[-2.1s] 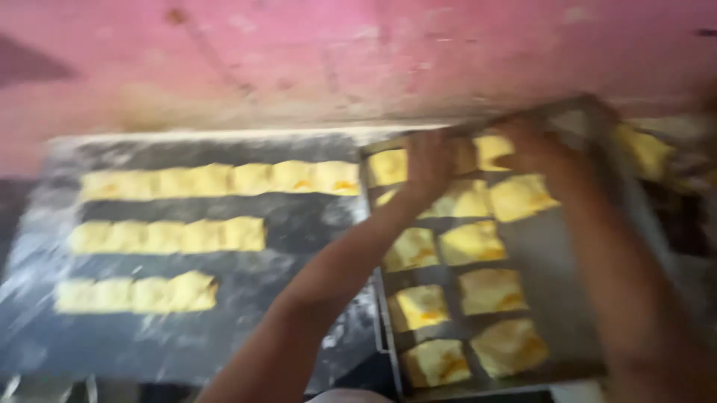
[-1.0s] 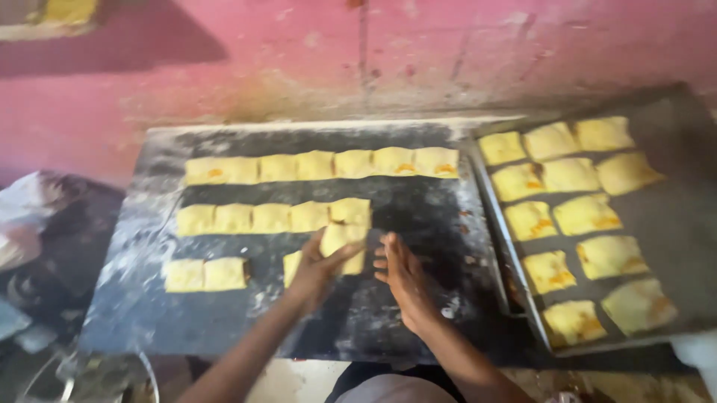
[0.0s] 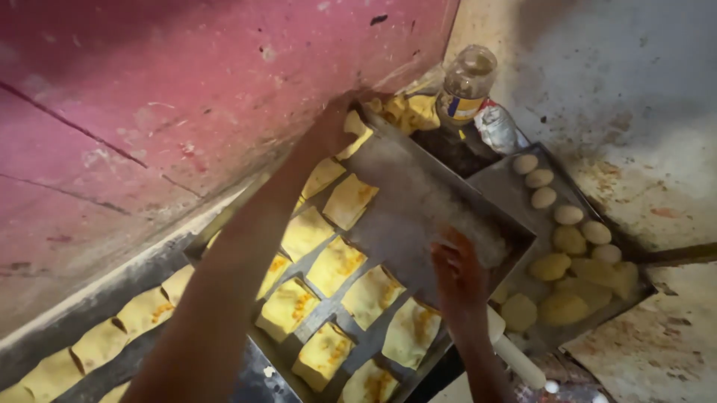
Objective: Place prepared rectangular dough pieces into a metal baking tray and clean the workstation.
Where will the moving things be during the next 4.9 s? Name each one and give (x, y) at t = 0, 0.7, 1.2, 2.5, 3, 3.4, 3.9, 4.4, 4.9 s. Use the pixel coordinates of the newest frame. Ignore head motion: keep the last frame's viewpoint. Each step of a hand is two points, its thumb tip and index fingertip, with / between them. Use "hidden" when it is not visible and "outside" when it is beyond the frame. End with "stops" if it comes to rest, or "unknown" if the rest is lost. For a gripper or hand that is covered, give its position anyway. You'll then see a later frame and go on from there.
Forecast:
rectangular filled dough piece: (354, 134) (346, 148) stops
rectangular filled dough piece: hidden hidden outside (336, 223) (379, 161) (386, 174) stops
left hand: (354, 137)/(365, 95) (327, 185)/(310, 152) outside (327, 193)/(334, 195) (322, 227)/(316, 202) (326, 244)/(311, 210) outside outside outside
right hand: (436, 253)/(445, 232) (417, 300)/(421, 274) outside/(277, 369) (340, 203)/(349, 218) (384, 172)/(387, 151) (364, 219)/(344, 189) unknown

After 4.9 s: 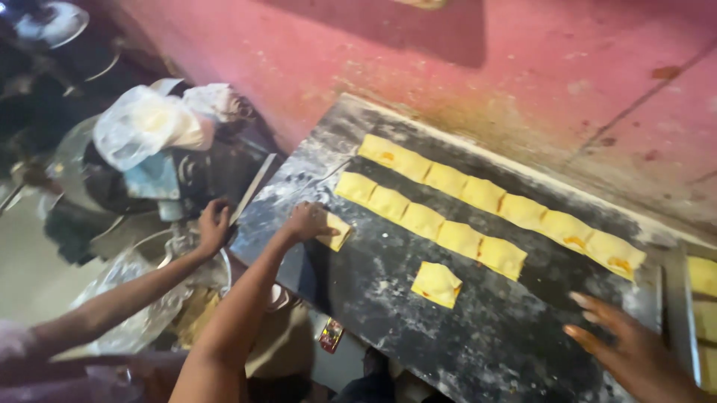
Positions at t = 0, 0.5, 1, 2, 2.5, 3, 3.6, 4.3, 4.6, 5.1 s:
rectangular filled dough piece: (333, 231) (424, 265) outside hidden hidden hidden outside stops
rectangular filled dough piece: (437, 284) (437, 284) (437, 284) (437, 284) (436, 279) (442, 283) outside outside stops
left hand: (336, 235)/(322, 210) (428, 271)/(431, 252) outside outside (429, 284)/(442, 254) (444, 298)/(448, 268) outside outside (542, 252)/(545, 241) (487, 259)/(499, 241)
right hand: (568, 329)/(586, 300) (524, 322)/(517, 306) outside (690, 341)/(698, 329) unknown

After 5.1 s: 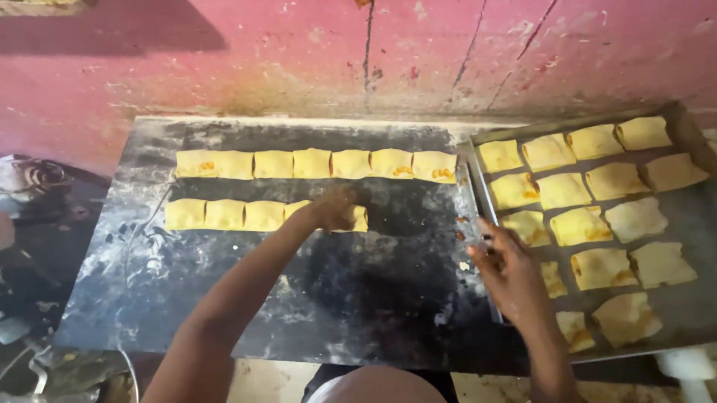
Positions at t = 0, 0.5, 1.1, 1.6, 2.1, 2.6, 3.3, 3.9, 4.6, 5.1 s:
rectangular filled dough piece: (351, 218) (470, 225) (660, 276) (701, 292) stops
rectangular filled dough piece: (296, 210) (296, 210) (296, 210) (296, 210) (303, 217) (363, 224) (602, 233) (684, 186) (703, 189) (716, 192)
rectangular filled dough piece: (263, 216) (263, 216) (263, 216) (263, 216) (263, 216) (263, 216) (263, 216) (272, 216) (282, 217) (323, 216)
left hand: (350, 227)/(355, 205) (481, 215)/(482, 214) (659, 242)/(649, 240) (593, 243)/(592, 237) (300, 223)/(300, 193) (371, 230)/(368, 216) (587, 202)/(582, 210) (687, 131)/(676, 151) (272, 229)/(276, 199) (330, 226)/(328, 202)
right hand: (470, 250)/(482, 221) (486, 214)/(479, 217) (692, 268)/(685, 270) (679, 301)/(696, 297) (524, 247)/(535, 221) (422, 234)/(407, 230) (619, 218)/(602, 225) (687, 191)/(694, 189) (582, 203)/(591, 189) (420, 236)/(416, 228)

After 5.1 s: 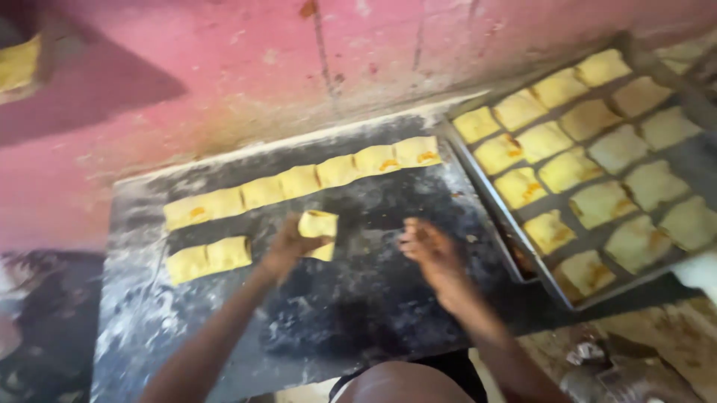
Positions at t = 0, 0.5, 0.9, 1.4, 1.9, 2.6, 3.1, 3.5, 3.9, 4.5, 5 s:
rectangular filled dough piece: (690, 223) (690, 223) (690, 223) (690, 223) (690, 223) (690, 223) (690, 223) (690, 223) (690, 223) (673, 222) outside
rectangular filled dough piece: (318, 234) (579, 176) (694, 152) (681, 160) stops
rectangular filled dough piece: (229, 253) (229, 253) (229, 253) (229, 253) (241, 254) (459, 208) outside outside outside outside outside
left hand: (328, 242)/(320, 220) (590, 145)/(582, 145) (701, 115)/(690, 122) (430, 150)/(424, 137) (238, 266)/(236, 236) (444, 197)/(443, 200) (715, 149)/(693, 165) (696, 146)/(695, 141) (632, 226)/(621, 215) (687, 250)/(679, 201) (505, 218)/(482, 213)
right hand: (415, 229)/(410, 222) (622, 153)/(601, 157) outside (689, 149)/(711, 147) (587, 170)/(595, 169) (469, 192)/(469, 190) outside outside outside (680, 237)/(658, 201) (710, 158)/outside

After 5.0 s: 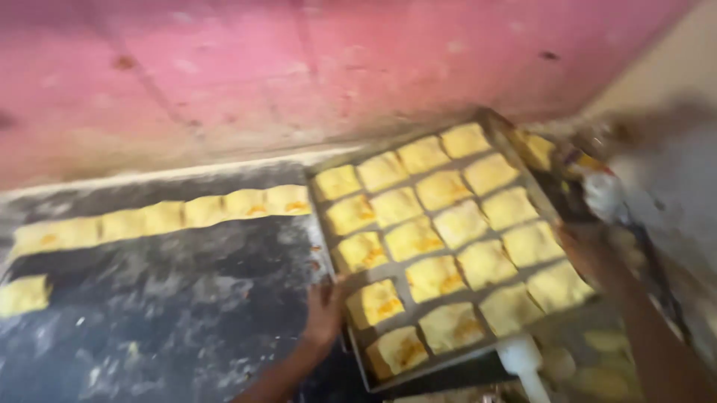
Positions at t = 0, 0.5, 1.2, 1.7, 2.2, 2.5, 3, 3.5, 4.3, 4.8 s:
metal baking tray: (446, 244) (357, 261) outside outside outside outside stops
left hand: (346, 282)/(336, 273) (220, 318)/(233, 305) outside outside outside outside outside outside outside outside
right hand: (561, 233)/(568, 241) (491, 275)/(492, 272) outside outside outside outside unknown

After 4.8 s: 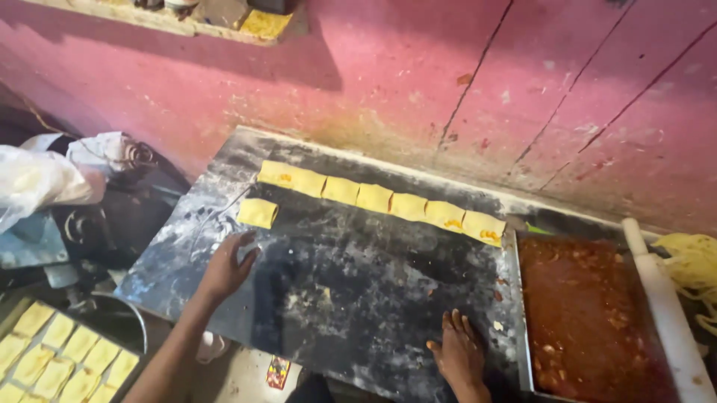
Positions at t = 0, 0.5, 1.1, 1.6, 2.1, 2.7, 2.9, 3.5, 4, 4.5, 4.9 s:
rectangular filled dough piece: (277, 174) (293, 176) (271, 193) (274, 189) (274, 189) (274, 189) (274, 189) (274, 189) (274, 189) (274, 189) hidden
rectangular filled dough piece: (309, 182) (309, 182) (309, 182) (315, 190) (288, 175) (284, 165) (284, 165) (284, 165) (284, 165) hidden hidden
left hand: (256, 252)/(251, 233) (290, 178)/(300, 161) (272, 202)/(287, 185) (317, 201)/(336, 180) (279, 189)/(302, 171) (355, 255)/(366, 249) (364, 293)/(376, 281) (346, 279)/(348, 257) (341, 271)/(342, 248) (332, 264)/(330, 247) (324, 265)/(326, 246)
right hand: (430, 343)/(448, 313) (446, 364)/(465, 330) (438, 372)/(456, 330) (439, 366)/(458, 329) (438, 376)/(457, 335) (435, 368)/(454, 332) (436, 362)/(455, 327) (434, 360)/(450, 327) (464, 345)/(483, 326) (481, 302)/(492, 285) (480, 376)/(486, 355)

